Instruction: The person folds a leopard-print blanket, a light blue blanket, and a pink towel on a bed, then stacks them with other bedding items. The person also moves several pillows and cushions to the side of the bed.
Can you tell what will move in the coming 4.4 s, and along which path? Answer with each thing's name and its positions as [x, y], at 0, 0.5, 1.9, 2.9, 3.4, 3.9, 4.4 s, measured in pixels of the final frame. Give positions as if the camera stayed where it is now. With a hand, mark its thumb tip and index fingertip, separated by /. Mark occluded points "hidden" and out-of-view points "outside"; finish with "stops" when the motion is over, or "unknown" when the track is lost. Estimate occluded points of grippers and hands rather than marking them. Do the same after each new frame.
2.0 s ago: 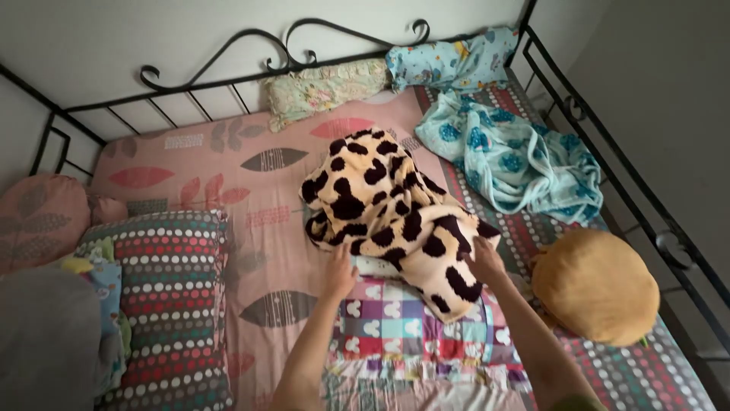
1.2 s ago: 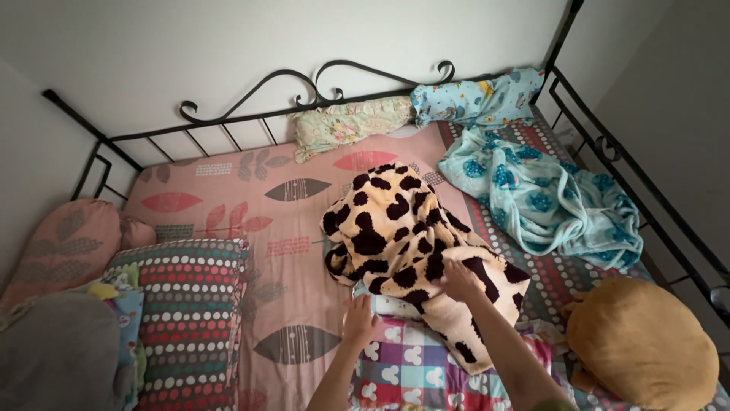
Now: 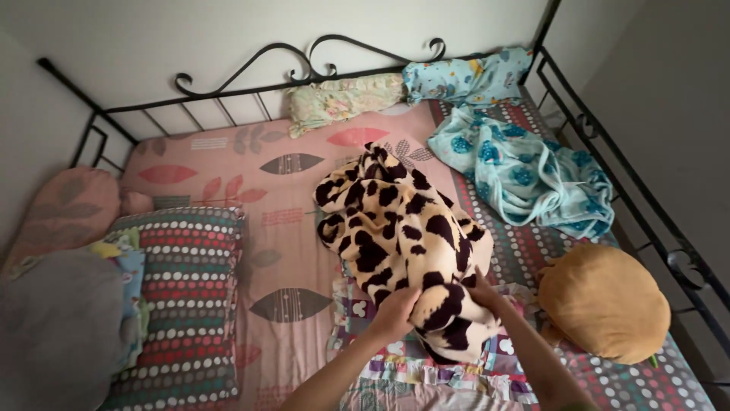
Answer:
leopard-print blanket: [408, 242] [406, 258] [497, 262] [451, 269] [475, 281] [528, 288] [533, 285]
left hand: [429, 310]/[430, 296] [430, 358]/[445, 349] [435, 224]/[429, 207] [483, 277]/[484, 256] [492, 302]/[486, 279] [442, 254]/[439, 269] [393, 246]/[400, 229]
right hand: [454, 285]/[475, 261] [429, 264]/[439, 260] [540, 201]/[552, 167] [470, 279]/[471, 250] [534, 241]/[546, 234] outside outside

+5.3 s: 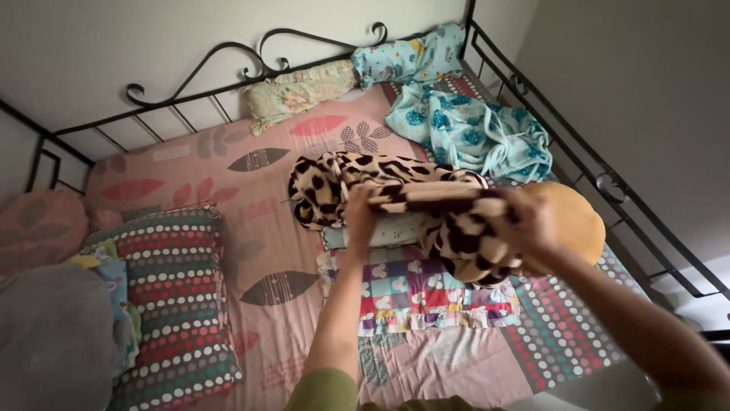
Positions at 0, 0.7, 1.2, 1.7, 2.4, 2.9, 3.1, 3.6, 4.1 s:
leopard-print blanket: [422, 205] [435, 216] [428, 213] [443, 207] [443, 157] [435, 200] [432, 213] [427, 213] [428, 221]
left hand: [378, 195]/[377, 189] [414, 222]/[414, 210] [407, 238]/[383, 234] [372, 236]/[361, 237] [283, 124]/[260, 110] [276, 229]/[279, 219] [300, 255]/[287, 250] [260, 229]/[253, 218] [414, 204]/[420, 204]
right hand: [487, 213]/[488, 194] [485, 223]/[475, 184] [431, 238]/[432, 209] [498, 172]/[493, 159] [557, 61]/[568, 66] [540, 176]/[532, 161] [543, 185]/[523, 163] [508, 203]/[501, 192] [410, 233]/[415, 197]

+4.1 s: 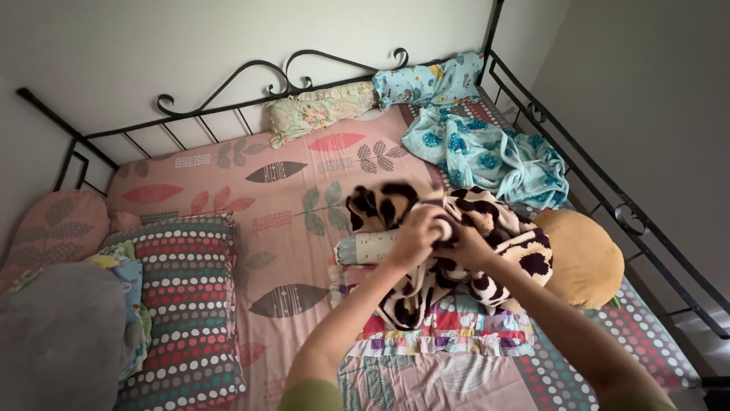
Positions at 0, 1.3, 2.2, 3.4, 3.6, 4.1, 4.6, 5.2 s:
left hand: [434, 227]/[441, 228] [398, 217]/[401, 211] [421, 240]/[408, 228] [398, 205]/[394, 218] [428, 217]/[421, 225] [429, 220]/[422, 237] [424, 218]/[423, 228] [424, 238]/[418, 217]
right hand: [428, 257]/[434, 220] [436, 259]/[427, 247] [435, 244]/[427, 231] [444, 234]/[440, 221] [441, 219]/[438, 205] [437, 220]/[432, 200] [439, 223]/[439, 210] [437, 211]/[438, 204]

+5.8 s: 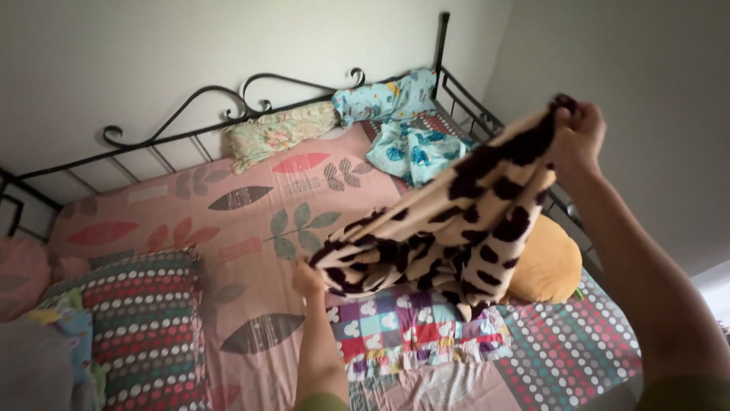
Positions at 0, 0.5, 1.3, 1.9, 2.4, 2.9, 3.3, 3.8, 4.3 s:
leopard-print blanket: [456, 234] [489, 218] [467, 254] [458, 259] [451, 234] [389, 156] [396, 257] [369, 286] [370, 277]
left hand: [310, 258]/[308, 255] [259, 229]/[256, 212] [294, 273]/[284, 255] [239, 264]/[225, 268] [246, 150]/[254, 155] [29, 85]/outside [204, 318]/[199, 309] [427, 289]/[403, 240] [389, 267]/[395, 250]
right hand: [564, 111]/[565, 113] [716, 86]/[719, 79] [663, 171]/[669, 167] [635, 211]/[646, 193] [585, 122]/[602, 115] [668, 133]/[677, 123] [555, 275]/[561, 270] [419, 263]/[418, 240] [423, 279]/[424, 251]

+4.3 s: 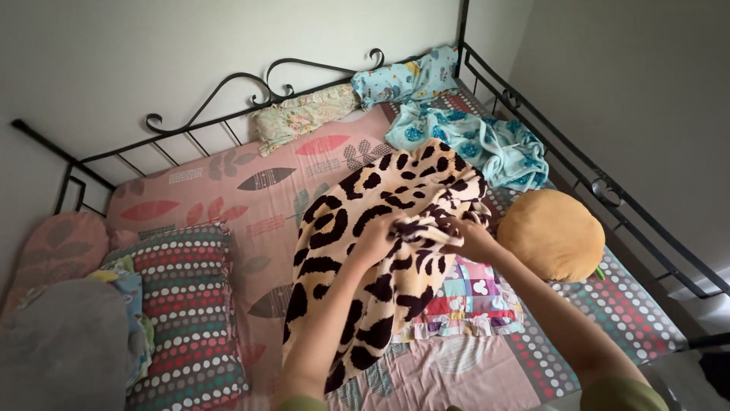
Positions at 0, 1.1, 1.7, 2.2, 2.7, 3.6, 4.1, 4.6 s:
leopard-print blanket: [386, 245] [362, 232] [312, 232] [309, 238] [308, 232] [312, 238] [307, 241] [308, 245]
left hand: [403, 235]/[409, 220] [327, 204]/[329, 200] [200, 197]/[190, 196] [174, 200]/[163, 193] [170, 180]/[151, 169] [143, 187]/[136, 183] [105, 200]/[96, 200] [121, 211]/[114, 207]
right hand: [438, 250]/[439, 223] [419, 211]/[429, 198] [436, 176]/[439, 172] [432, 228]/[444, 223] [463, 204]/[469, 211] [418, 284]/[417, 265] [507, 280]/[508, 270] [495, 263]/[506, 263]

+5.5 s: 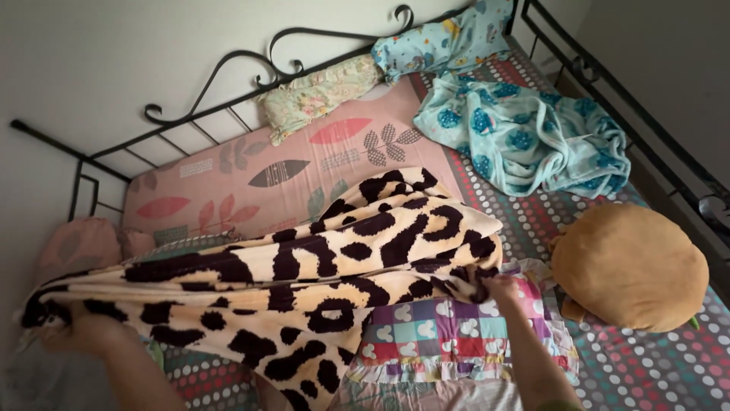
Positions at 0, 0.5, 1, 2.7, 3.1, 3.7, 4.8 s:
leopard-print blanket: [314, 276] [325, 282] [318, 275] [335, 289] [325, 287] [344, 281] [351, 284]
left hand: [52, 300]/[46, 320] [58, 321]/[58, 324] [91, 285]/[89, 292] [62, 304]/[51, 313] [68, 320]/[51, 323] [94, 337]/[83, 333] [96, 316]/[96, 325]
right hand: [487, 280]/[490, 281] [616, 290]/[615, 275] [483, 296]/[474, 285] [581, 302]/[582, 309] [547, 253]/[546, 247] [366, 270]/[345, 256] [507, 308]/[508, 311]

